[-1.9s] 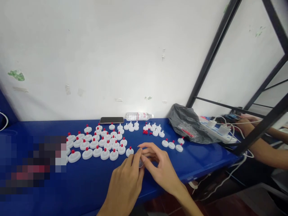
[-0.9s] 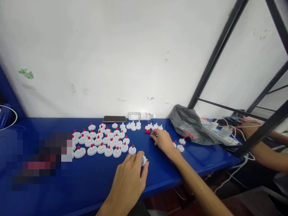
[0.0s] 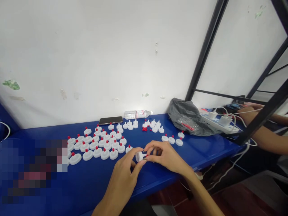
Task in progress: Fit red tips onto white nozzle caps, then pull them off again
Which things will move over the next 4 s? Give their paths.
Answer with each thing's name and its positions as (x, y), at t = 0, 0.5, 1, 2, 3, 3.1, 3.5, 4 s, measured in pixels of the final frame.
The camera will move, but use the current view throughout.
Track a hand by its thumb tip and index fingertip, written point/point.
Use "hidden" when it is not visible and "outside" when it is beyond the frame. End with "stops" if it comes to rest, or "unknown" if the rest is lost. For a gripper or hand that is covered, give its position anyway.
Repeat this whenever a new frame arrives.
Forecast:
white nozzle cap: (140, 157) (140, 156) (140, 158) (154, 139) (175, 137) (175, 137) (174, 137) (170, 136)
small red tip: (147, 154) (147, 153) (152, 148) (160, 138) (175, 133) (176, 132) (175, 133) (172, 132)
left hand: (143, 159)/(143, 152) (142, 158)/(142, 148) (143, 160)/(142, 152) (146, 164)/(145, 149) (143, 165)/(150, 159) (143, 166)/(150, 159) (143, 167)/(150, 160) (143, 166)/(150, 163)
right hand: (145, 158)/(144, 153) (146, 155)/(145, 149) (145, 149)/(152, 162) (160, 137)/(168, 149) (178, 132)/(178, 134) (179, 131)/(178, 133) (179, 130)/(178, 132) (181, 128)/(177, 129)

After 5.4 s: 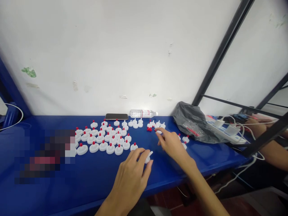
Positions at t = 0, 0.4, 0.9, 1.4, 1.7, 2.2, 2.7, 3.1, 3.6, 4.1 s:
left hand: (148, 160)/(153, 152) (146, 160)/(152, 153) (143, 158)/(148, 151) (144, 156)/(146, 147) (145, 156)/(145, 142) (149, 161)/(153, 152) (152, 162)/(152, 150) (152, 161)/(153, 151) (150, 158)/(151, 151) (150, 159)/(147, 146)
right hand: (157, 134)/(154, 132) (157, 132)/(156, 133) (152, 139)/(151, 135) (148, 151)/(148, 150) (149, 149)/(146, 151) (154, 149)/(159, 166) (152, 151)/(159, 166) (151, 152)/(158, 165) (149, 153)/(154, 165) (152, 150)/(158, 168)

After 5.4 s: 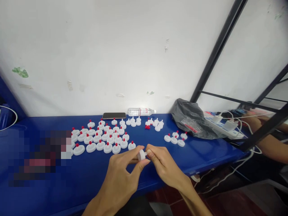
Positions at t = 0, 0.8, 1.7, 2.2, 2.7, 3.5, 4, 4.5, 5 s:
white nozzle cap: (142, 155) (140, 153) (147, 155) (146, 154) (148, 151) (141, 154) (139, 155) stops
left hand: (147, 160)/(147, 149) (144, 156)/(144, 146) (147, 157)/(151, 146) (154, 163)/(153, 149) (156, 170)/(155, 156) (141, 146)/(146, 145) (141, 145)/(146, 149) (138, 145)/(142, 141) (141, 146)/(141, 145)
right hand: (146, 151)/(153, 162) (149, 148)/(153, 164) (145, 159)/(137, 145) (143, 164)/(137, 148) (142, 157)/(139, 153) (136, 164)/(135, 154) (132, 167)/(134, 146) (134, 162)/(135, 146) (133, 162)/(134, 146)

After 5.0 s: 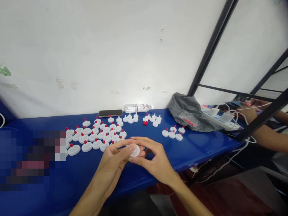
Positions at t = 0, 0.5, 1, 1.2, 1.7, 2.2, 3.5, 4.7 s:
white nozzle cap: (135, 151) (137, 148) (162, 122) (166, 121) (165, 124) stops
white nozzle cap: (155, 124) (155, 124) (155, 124) (155, 124) (155, 124) (156, 120) (130, 156) (132, 147)
small red tip: hidden hidden hidden hidden hidden hidden (149, 122) (142, 141)
left hand: (137, 143)/(137, 142) (140, 143)/(133, 136) (128, 133)/(132, 138) (125, 135)/(130, 137) (126, 141)/(129, 146) (130, 149)/(128, 157) (143, 155)/(138, 147) (137, 150)/(137, 143)
right hand: (130, 160)/(129, 143) (136, 152)/(134, 149) (163, 121)/(163, 120) (166, 119)/(168, 120) (163, 121)/(163, 116) (157, 118)/(157, 120) (149, 124)/(148, 122) (141, 142)/(139, 142)

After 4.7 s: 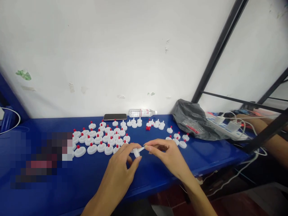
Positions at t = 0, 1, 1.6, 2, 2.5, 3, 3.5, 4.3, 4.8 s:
white nozzle cap: (137, 152) (135, 154) (134, 156) (137, 154) (159, 141) stops
white nozzle cap: (161, 126) (161, 126) (161, 126) (161, 126) (161, 126) (161, 126) (139, 151) (132, 151) (133, 153)
small red tip: (145, 146) hidden hidden hidden hidden (162, 137) stops
small red tip: hidden hidden hidden hidden hidden hidden hidden (147, 129) (149, 148)
left hand: (141, 156)/(141, 149) (144, 151)/(139, 144) (143, 154)/(145, 148) (145, 151)/(146, 145) (135, 147)/(139, 149) (138, 152)/(142, 156) (145, 156)/(140, 140) (140, 149)/(138, 145) (141, 155)/(139, 145)
right hand: (145, 147)/(143, 147) (138, 158)/(135, 158) (137, 157)/(133, 155) (140, 156)/(136, 154) (160, 138)/(159, 136) (161, 123)/(161, 123) (143, 144)/(145, 146) (147, 130)/(147, 131) (148, 148)/(147, 142)

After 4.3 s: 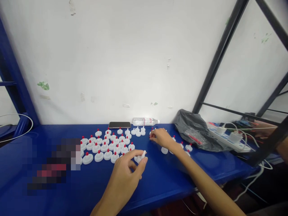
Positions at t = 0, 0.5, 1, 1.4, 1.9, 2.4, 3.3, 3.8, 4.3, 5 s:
white nozzle cap: (141, 158) (142, 160) (150, 166) (150, 166) (151, 166) (150, 163) (149, 168) (165, 136) (165, 143) (165, 143)
white nozzle cap: (166, 133) (166, 133) (166, 133) (166, 133) (166, 133) (166, 133) (166, 133) (166, 133) (165, 133) (147, 167)
small red tip: (151, 137) (156, 156) (158, 164) (158, 165) (158, 167) (152, 167) (162, 141) (165, 132) (167, 139) (167, 139)
left hand: (148, 156)/(145, 153) (148, 163)/(146, 153) (154, 172)/(155, 163) (154, 172)/(157, 164) (155, 173)/(152, 156) (151, 161)/(153, 155) (161, 170)/(160, 165) (151, 162)/(153, 166) (152, 169)/(157, 174) (154, 167)/(154, 158)
right hand: (151, 138)/(151, 139) (155, 156)/(154, 150) (154, 167)/(154, 162) (156, 170)/(156, 165) (156, 170)/(158, 167) (149, 169)/(149, 168) (148, 176)/(147, 175) (167, 134)/(166, 134) (166, 129)/(165, 132) (151, 165)/(146, 164)

